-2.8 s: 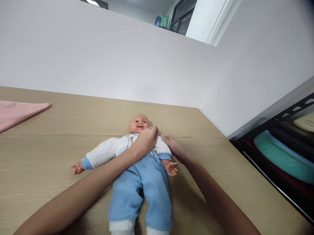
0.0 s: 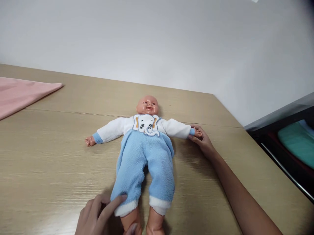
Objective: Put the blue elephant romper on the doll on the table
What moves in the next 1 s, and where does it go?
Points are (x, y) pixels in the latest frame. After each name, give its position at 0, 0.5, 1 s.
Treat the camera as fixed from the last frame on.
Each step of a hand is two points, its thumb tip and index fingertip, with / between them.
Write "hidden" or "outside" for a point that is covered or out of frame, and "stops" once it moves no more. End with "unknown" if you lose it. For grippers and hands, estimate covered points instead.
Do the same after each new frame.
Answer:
right hand: (188, 135)/(190, 127) (188, 137)/(191, 129) (178, 136)/(182, 124)

